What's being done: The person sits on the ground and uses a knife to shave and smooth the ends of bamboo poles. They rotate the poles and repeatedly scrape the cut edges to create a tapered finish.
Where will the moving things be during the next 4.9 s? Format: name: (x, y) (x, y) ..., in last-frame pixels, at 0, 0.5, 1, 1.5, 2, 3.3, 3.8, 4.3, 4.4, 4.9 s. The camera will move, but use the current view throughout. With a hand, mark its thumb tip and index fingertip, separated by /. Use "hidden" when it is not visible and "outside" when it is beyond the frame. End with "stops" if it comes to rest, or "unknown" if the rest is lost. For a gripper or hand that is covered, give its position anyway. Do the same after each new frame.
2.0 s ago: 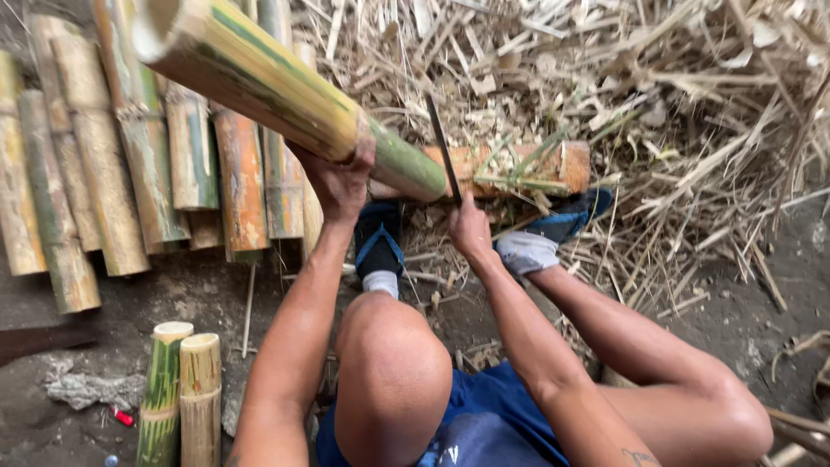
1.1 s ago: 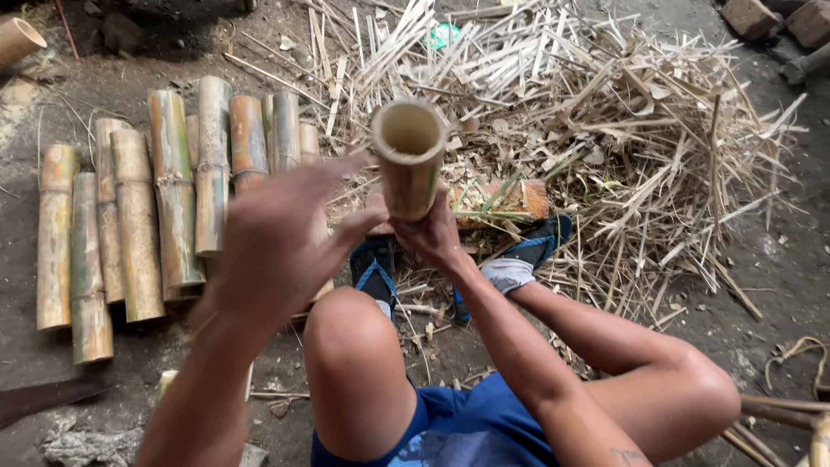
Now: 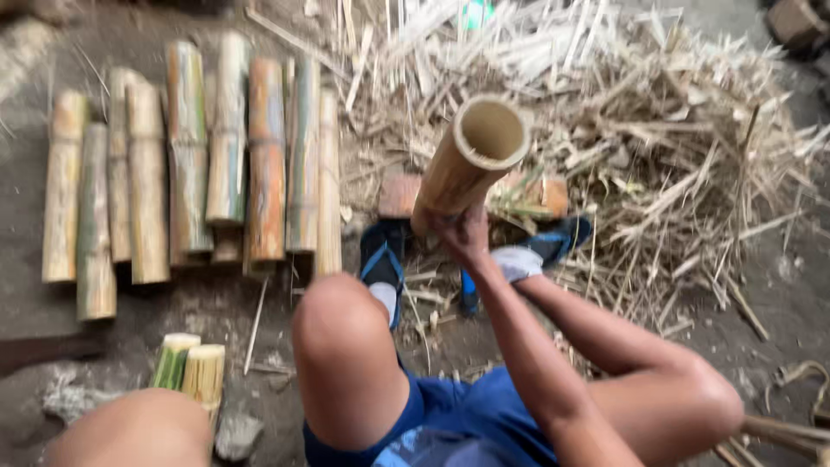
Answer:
green-striped bamboo pole: (467, 166) (385, 109) (361, 84) (345, 87) (336, 92) (331, 91) stops
machete with blue handle: (468, 288) (467, 177) (458, 189) (462, 116) (468, 119) (459, 119) (455, 130) (457, 128) (469, 113) (454, 120)
left hand: (308, 185)/(217, 112) (433, 138)/(362, 103) (407, 108)/(341, 77) (388, 92)/(313, 83) (373, 95)/(298, 94) (374, 101)/(302, 91) (374, 103)/(302, 92) (372, 110)/(308, 89) stops
right hand: (429, 207)/(455, 176) (444, 197)/(468, 168) (458, 237)/(468, 224) (457, 191)/(465, 186) (460, 193)/(468, 190) (464, 190)/(469, 188) (460, 198)/(464, 197) (464, 197)/(466, 198) (468, 187)/(474, 186) (459, 187)/(464, 186)

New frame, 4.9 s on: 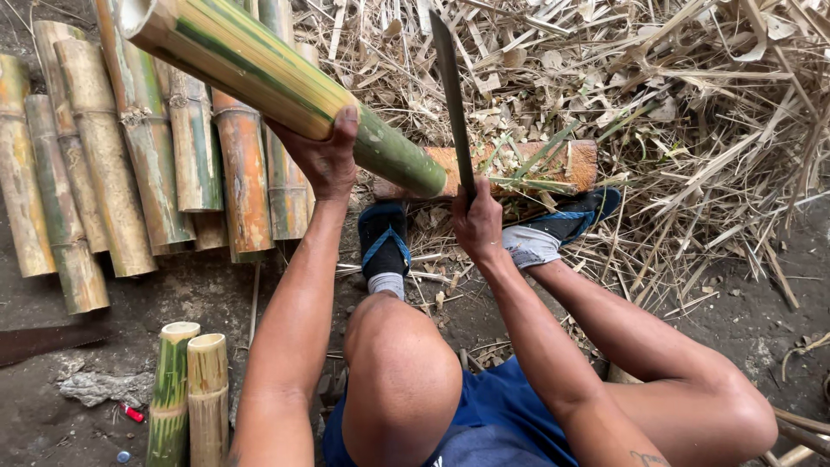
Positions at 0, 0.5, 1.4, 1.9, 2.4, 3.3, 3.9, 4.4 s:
machete with blue handle: (455, 117) (470, 113) (453, 167) (438, 139) (448, 149) (446, 142) (458, 123) (449, 106)
left hand: (347, 114)/(271, 89) (341, 120)/(262, 91) (340, 108)/(263, 77) (347, 102)/(263, 76) (345, 107)/(265, 74) (346, 120)/(276, 88) (349, 100)/(259, 86) (339, 104)/(255, 93)
right hand: (463, 189)/(469, 187) (471, 190)/(478, 187) (458, 213)/(467, 204) (455, 195)/(461, 186) (459, 195)/(463, 187) (473, 209)/(478, 201) (467, 198)/(474, 194) (457, 180)/(463, 181)

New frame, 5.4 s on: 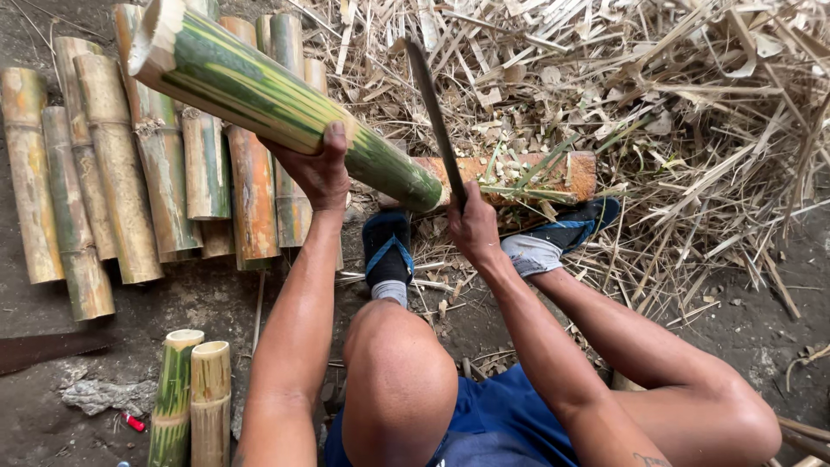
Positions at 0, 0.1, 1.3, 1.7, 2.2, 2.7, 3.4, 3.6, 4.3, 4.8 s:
machete with blue handle: (438, 130) (448, 133) (445, 166) (454, 149) (432, 138) (448, 147) (441, 149) (443, 169) (441, 145) (440, 148)
left hand: (337, 131)/(262, 110) (334, 134)/(259, 114) (342, 150)/(266, 119) (324, 135)/(253, 123) (338, 133)/(260, 118) (332, 137)/(259, 116) (331, 140)/(253, 119) (319, 141)/(254, 114) (332, 140)/(248, 128) (339, 143)/(251, 126)
right hand: (458, 199)/(461, 201) (459, 200)/(463, 197) (458, 216)/(465, 207) (465, 216)/(473, 213) (452, 204)/(458, 203) (467, 211)/(472, 207) (459, 212)/(461, 211) (458, 221)/(464, 215) (463, 206)/(466, 206) (457, 208)/(462, 204)

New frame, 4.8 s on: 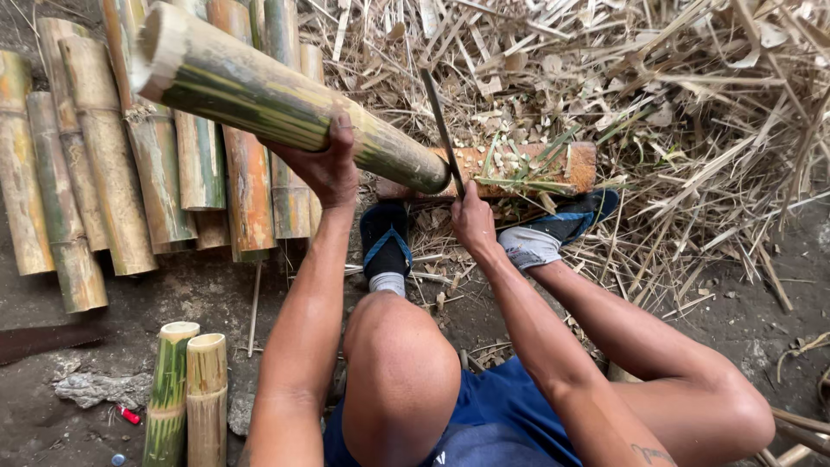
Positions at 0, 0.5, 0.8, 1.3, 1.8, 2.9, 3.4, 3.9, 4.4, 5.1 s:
machete with blue handle: (444, 137) (459, 149) (468, 109) (458, 129) (457, 158) (457, 113) (445, 121) (458, 118) (455, 135) (460, 142)
left hand: (343, 130)/(253, 111) (351, 123)/(263, 101) (347, 122)/(266, 95) (355, 125)/(274, 93) (355, 121)/(261, 108) (348, 125)/(263, 111) (366, 130)/(275, 107) (360, 139)/(275, 106) (362, 134)/(277, 99) (340, 137)/(241, 119)
right hand: (460, 198)/(465, 195) (464, 195)/(474, 188) (471, 185)/(478, 184) (465, 191)/(470, 193) (464, 213)/(473, 205) (470, 187)/(475, 184) (462, 185)/(466, 189) (471, 188)/(473, 189) (469, 197)/(474, 195) (471, 207)/(477, 204)

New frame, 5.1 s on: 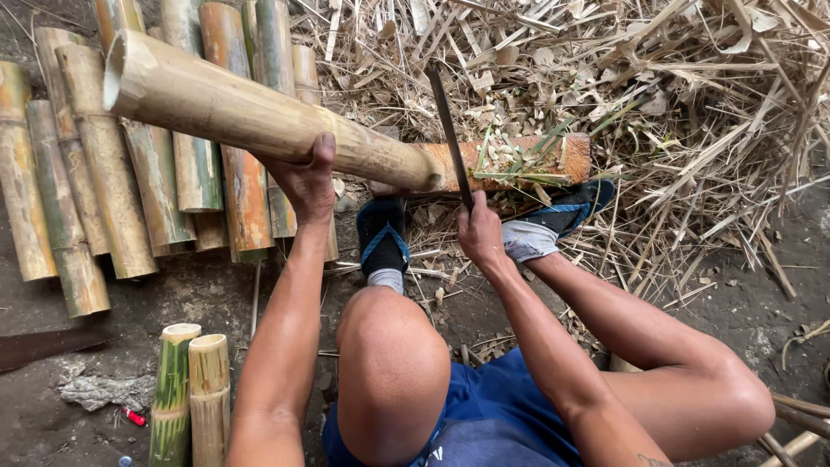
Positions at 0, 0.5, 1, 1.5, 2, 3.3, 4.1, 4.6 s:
green-striped bamboo pole: (278, 125) (262, 131) (268, 137) outside outside outside stops
machete with blue handle: (451, 143) (444, 136) (451, 143) (355, 157) (235, 265) (171, 332) (329, 187) (474, 136)
orange-brown bamboo pole: (241, 153) (241, 153) (241, 153) (241, 153) (241, 153) (241, 153) (239, 130) (237, 133)
left hand: (329, 142)/(232, 127) (326, 145)/(239, 128) (306, 148)/(253, 118) (184, 228)/(118, 188) (223, 428)/(164, 400) (234, 332)/(195, 325) (277, 236)/(226, 225) (217, 196)/(77, 154)
right hand: (464, 207)/(470, 205) (462, 192)/(466, 187) (463, 200)/(468, 194) (412, 206)/(419, 198) (301, 267)/(309, 254) (236, 316)/(230, 288) (380, 227)/(392, 226) (488, 218)/(497, 212)

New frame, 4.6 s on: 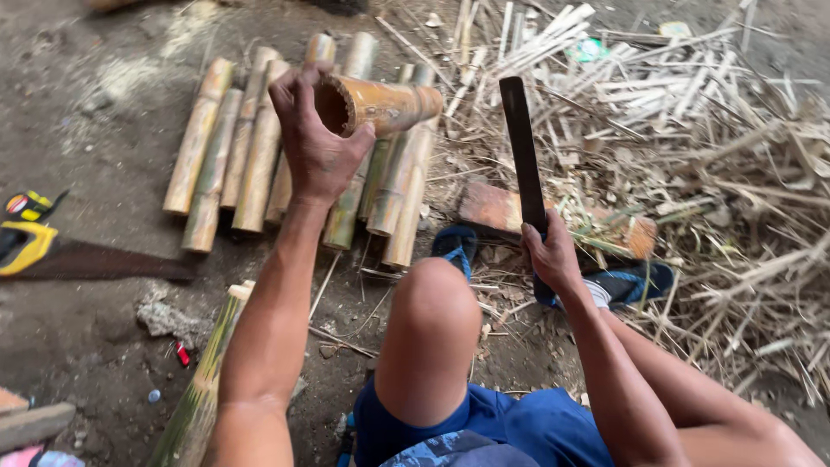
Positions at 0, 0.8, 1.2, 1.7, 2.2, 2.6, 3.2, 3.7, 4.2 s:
machete with blue handle: (525, 162) (651, 150) (709, 150) (684, 142) (640, 142) (590, 140) (604, 181) (615, 144) (601, 201)
orange-brown bamboo pole: (379, 106) (566, 161) (569, 153) (571, 158) (572, 163) (574, 159) (585, 175) (590, 172) (572, 169)
left hand: (365, 126)/(326, 67) (591, 169)/(578, 84) (601, 146)/(583, 68) (600, 141)/(585, 71) (597, 146)/(583, 75) (595, 143)/(585, 74) (603, 190)/(612, 98) (625, 181)/(618, 98) (578, 179)/(575, 97)
right hand: (525, 227)/(533, 226) (603, 230)/(617, 222) (637, 222)/(642, 225) (636, 221)/(651, 211) (604, 224)/(618, 218) (576, 229)/(589, 227) (588, 260)/(591, 259) (601, 238)/(611, 231) (579, 265)/(600, 256)

